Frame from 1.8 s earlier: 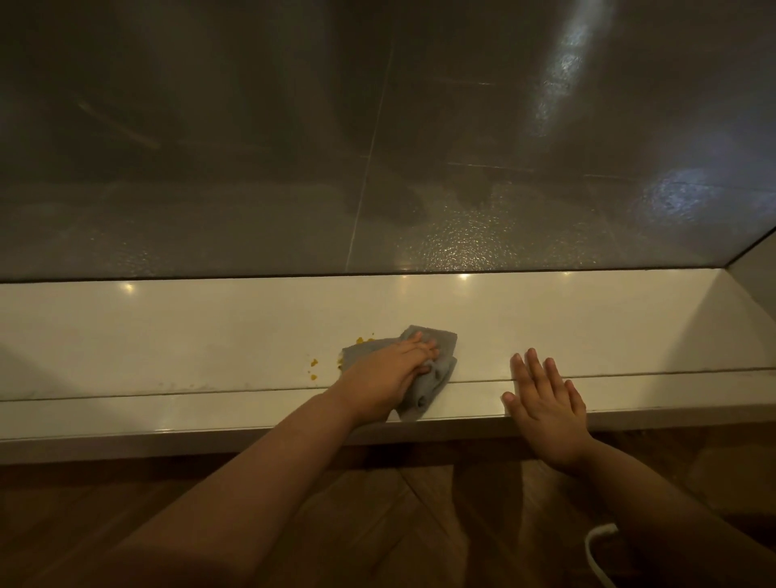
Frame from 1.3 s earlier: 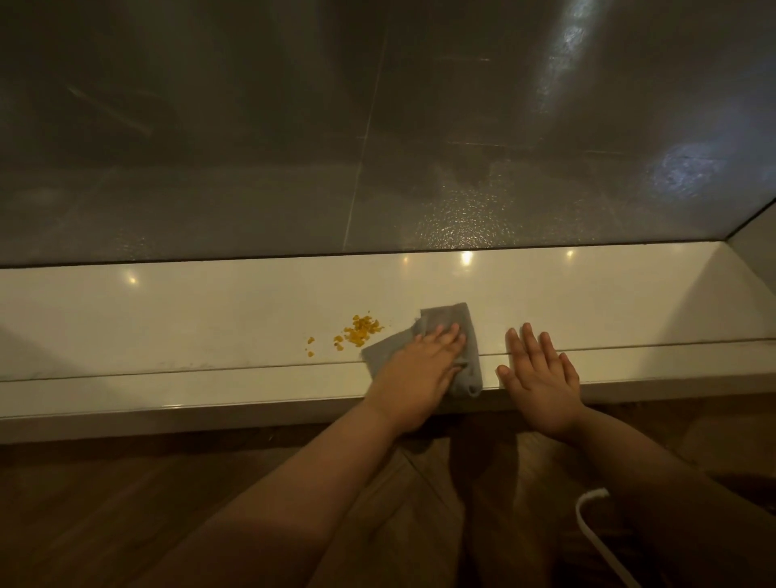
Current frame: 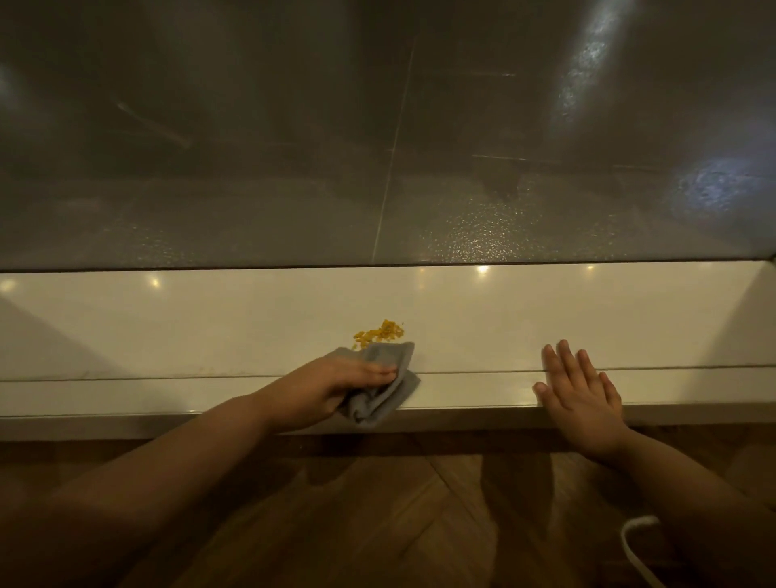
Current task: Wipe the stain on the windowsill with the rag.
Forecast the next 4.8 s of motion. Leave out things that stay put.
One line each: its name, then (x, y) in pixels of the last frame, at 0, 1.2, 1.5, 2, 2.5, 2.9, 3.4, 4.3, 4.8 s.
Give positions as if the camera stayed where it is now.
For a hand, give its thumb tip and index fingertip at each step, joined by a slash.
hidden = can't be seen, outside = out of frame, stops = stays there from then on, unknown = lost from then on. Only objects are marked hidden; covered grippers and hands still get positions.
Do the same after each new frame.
gray rag: (378, 381) (429, 352) (440, 375) (440, 344) (498, 331) (492, 332) (455, 314) (395, 316) (459, 328)
left hand: (355, 387)/(391, 364) (408, 344)/(437, 334) (437, 353)/(438, 347) (352, 339)/(344, 316) (301, 355)/(267, 317) (302, 355)/(277, 319) stops
right hand: (542, 383)/(551, 341) (487, 369)/(503, 310) (419, 386)/(419, 307) (442, 342)/(445, 317) (488, 343)/(498, 336) (452, 330)/(472, 300) (425, 311)/(432, 279) (394, 288)/(375, 295) (432, 315)/(443, 290)

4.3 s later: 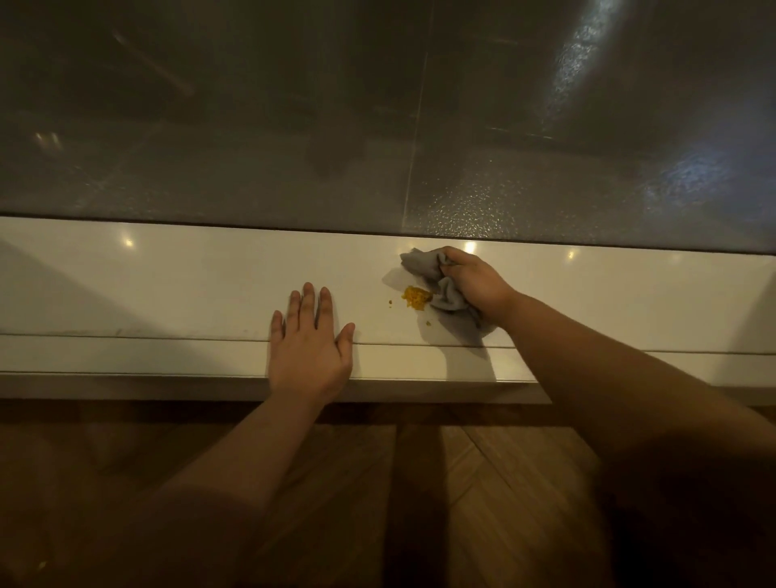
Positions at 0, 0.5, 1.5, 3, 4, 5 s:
gray rag: (446, 289) (506, 304) (497, 294) (395, 305) (370, 318) (352, 295)
left hand: (348, 322)/(324, 284) (347, 322)/(323, 283) (346, 322)/(323, 282) (337, 326)/(314, 280) (337, 328)/(313, 282) (307, 310)/(301, 281)
right hand: (445, 260)/(428, 265) (481, 290)/(489, 265) (513, 291)/(501, 249) (403, 341)/(349, 291) (365, 385)/(337, 280) (309, 305)/(362, 251)

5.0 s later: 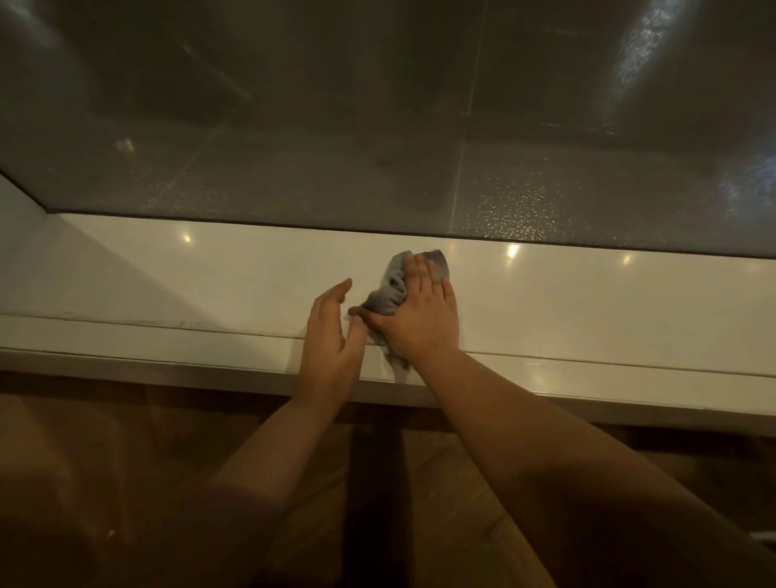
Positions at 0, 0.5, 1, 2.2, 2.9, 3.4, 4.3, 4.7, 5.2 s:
gray rag: (400, 297) (415, 279) (388, 306) (396, 283) (402, 303) (422, 334) (503, 364) (555, 327) (553, 327)
left hand: (357, 311)/(351, 281) (368, 286)/(370, 271) (414, 280)/(358, 293) (418, 293)/(414, 258) (399, 303)/(424, 298) (401, 323)/(445, 308) (513, 348)/(512, 323) (437, 304)/(427, 288) (333, 334)/(306, 299)
right hand: (358, 305)/(411, 252) (374, 261)/(409, 255) (409, 255)/(417, 279) (441, 282)/(422, 308) (509, 260)/(488, 245) (524, 307)/(508, 282) (499, 346)/(482, 338) (578, 333)/(575, 299) (537, 345)/(539, 308)

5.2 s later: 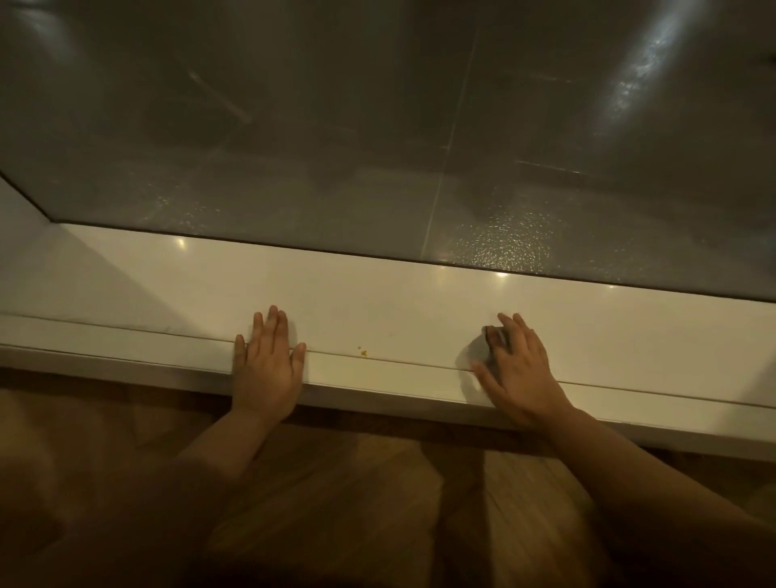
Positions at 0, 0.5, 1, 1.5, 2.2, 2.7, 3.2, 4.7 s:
gray rag: (495, 346) (468, 341) (367, 326) (464, 321) (511, 335) (399, 321) (401, 302) (352, 356)
right hand: (478, 360)/(487, 329) (464, 355)/(485, 322) (367, 337)/(384, 302) (478, 322)/(475, 289) (512, 341)/(510, 330) (397, 336)/(399, 306) (409, 290)/(399, 269) (374, 365)/(330, 340)

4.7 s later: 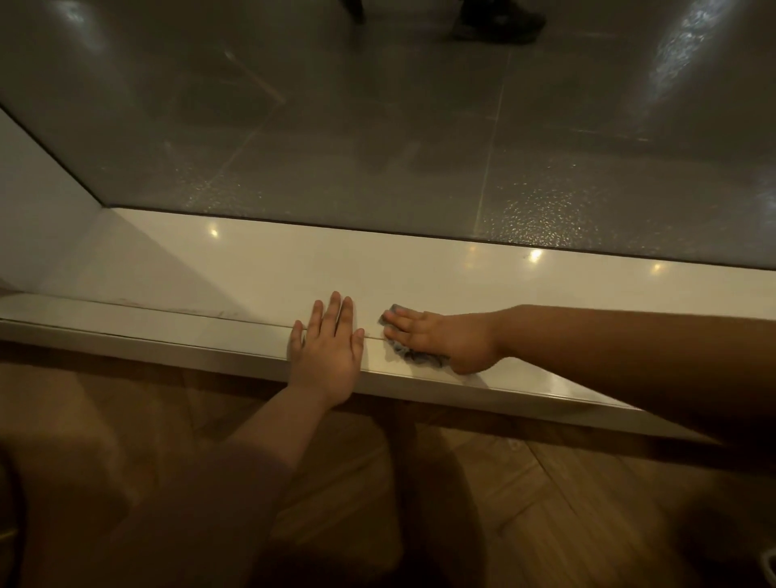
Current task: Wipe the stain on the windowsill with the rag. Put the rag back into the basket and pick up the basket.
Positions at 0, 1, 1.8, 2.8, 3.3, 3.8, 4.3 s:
gray rag: (412, 343) (321, 332) (385, 347) (628, 378) outside outside outside
brown plastic basket with white handles: outside outside outside outside (762, 586) (695, 573) (556, 461)
left hand: (357, 327)/(346, 293) (277, 301)/(290, 282) (345, 351)/(346, 316) (576, 462)/(543, 419) unknown
right hand: (436, 352)/(387, 326) (316, 329)/(309, 321) (397, 350)/(381, 359) (621, 374)/(605, 374) (750, 359)/(748, 366) outside outside

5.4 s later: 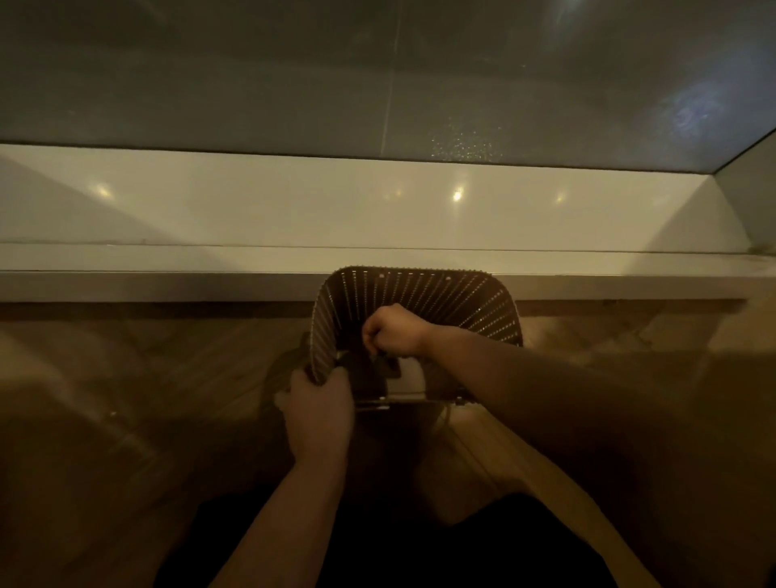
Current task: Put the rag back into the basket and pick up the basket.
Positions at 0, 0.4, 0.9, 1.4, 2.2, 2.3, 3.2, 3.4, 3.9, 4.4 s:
gray rag: (386, 354) (382, 339) (381, 343) (384, 338) (402, 347) stops
brown plastic basket with white handles: (415, 342) (417, 344) (415, 343) (413, 341) (415, 339) (414, 340) (606, 333) (651, 359) (665, 390) (658, 387)
left hand: (340, 363)/(328, 365) (338, 346)/(321, 325) (337, 356)/(313, 316) (340, 346)/(315, 314) (341, 339)/(316, 332) (345, 344)/(318, 334) (543, 270)/(532, 263) (614, 290)/(596, 278) (656, 301)/(643, 288) (652, 313)/(640, 277)
right hand: (385, 339)/(375, 357) (374, 358)/(360, 355) (378, 368)/(343, 343) (394, 373)/(361, 351) (510, 335)/(503, 334) (511, 338)/(508, 331) (728, 397)/(716, 402) outside/(774, 449) (758, 484)/(743, 486) (747, 476)/(741, 483)

